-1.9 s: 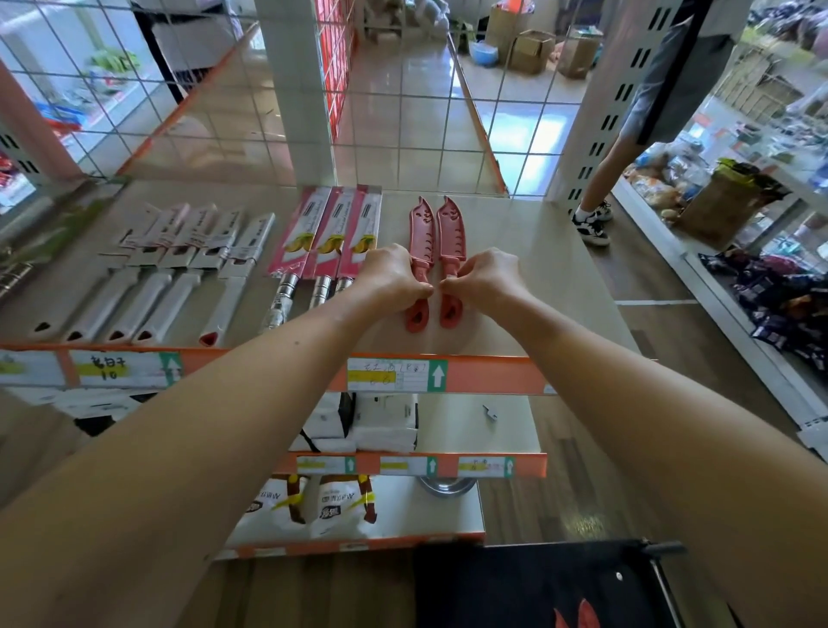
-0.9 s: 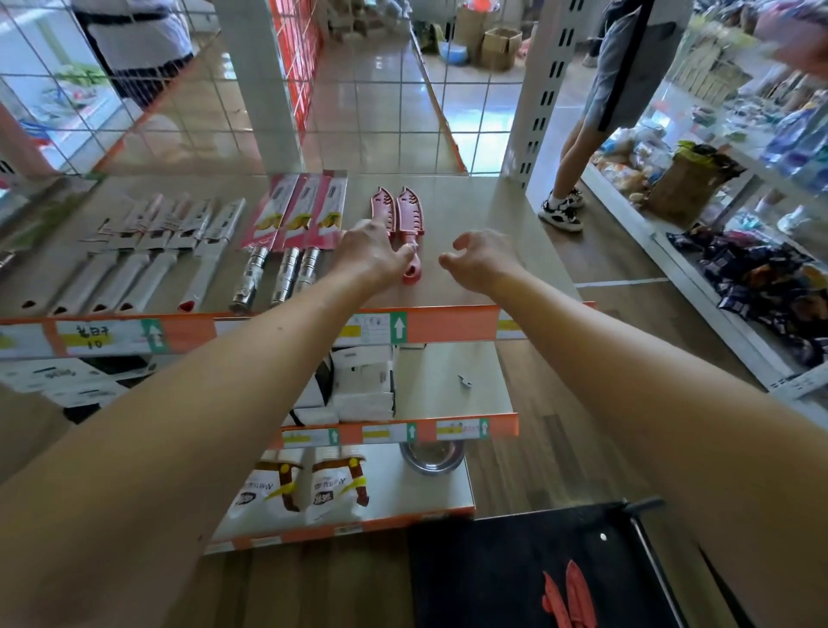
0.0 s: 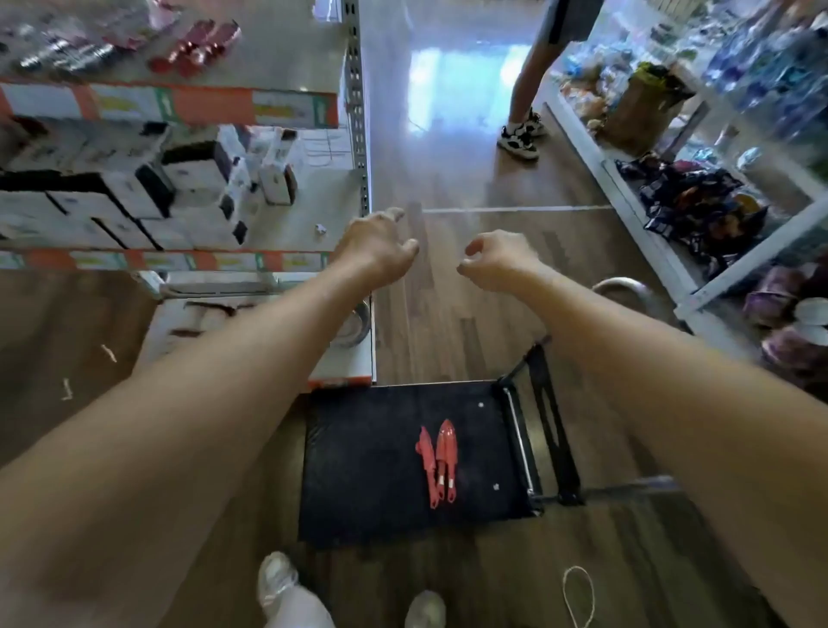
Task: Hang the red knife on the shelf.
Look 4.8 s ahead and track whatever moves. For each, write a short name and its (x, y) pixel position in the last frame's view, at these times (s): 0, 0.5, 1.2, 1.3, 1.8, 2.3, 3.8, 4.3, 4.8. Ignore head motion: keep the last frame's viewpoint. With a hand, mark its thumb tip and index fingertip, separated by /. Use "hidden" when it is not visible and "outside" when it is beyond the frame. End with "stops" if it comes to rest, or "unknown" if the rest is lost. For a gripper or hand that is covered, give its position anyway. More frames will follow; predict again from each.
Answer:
red sheathed knife: (428, 466) (428, 466) (428, 466) (429, 466) (430, 465) (420, 414) (56, 95) (136, 38) (218, 30)
red sheathed knife: (452, 461) (452, 461) (452, 461) (455, 457) (454, 467) (450, 421) (155, 123) (216, 56) (258, 30)
left hand: (415, 235)/(399, 205) (455, 403)/(446, 388) (433, 469)/(420, 468) (434, 473)/(422, 470) (433, 475)/(429, 477) (422, 428)/(421, 429) (59, 119)/(32, 120) (147, 56)/(133, 61) (223, 31)/(214, 38)
right hand: (460, 258)/(465, 258) (486, 409)/(486, 409) (442, 472)/(448, 470) (443, 472)/(452, 468) (443, 480)/(449, 481) (436, 444)/(443, 439) (120, 160)/(123, 157) (190, 77)/(212, 88) (238, 47)/(249, 54)

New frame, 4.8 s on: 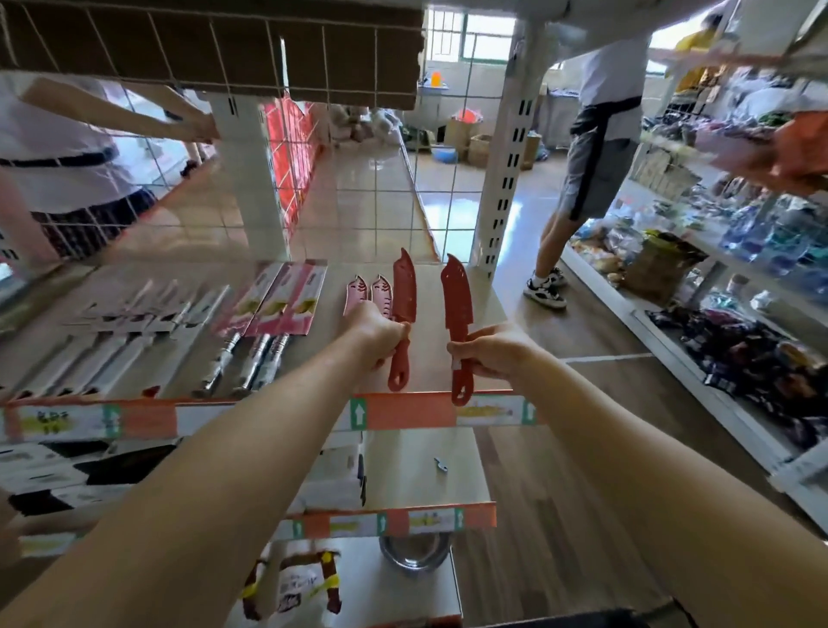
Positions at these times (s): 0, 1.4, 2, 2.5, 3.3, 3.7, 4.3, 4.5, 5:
red sheathed knife: (459, 328) (432, 322) stops
left hand: (411, 321)/(402, 329) (418, 328)/(402, 317) (417, 324)/(400, 315) (416, 306)/(395, 302) (582, 555)/(531, 544) outside outside outside outside
right hand: (442, 349)/(450, 352) (423, 333)/(434, 336) (421, 334)/(430, 329) (432, 320)/(440, 319) (614, 593)/(599, 569) outside outside outside outside

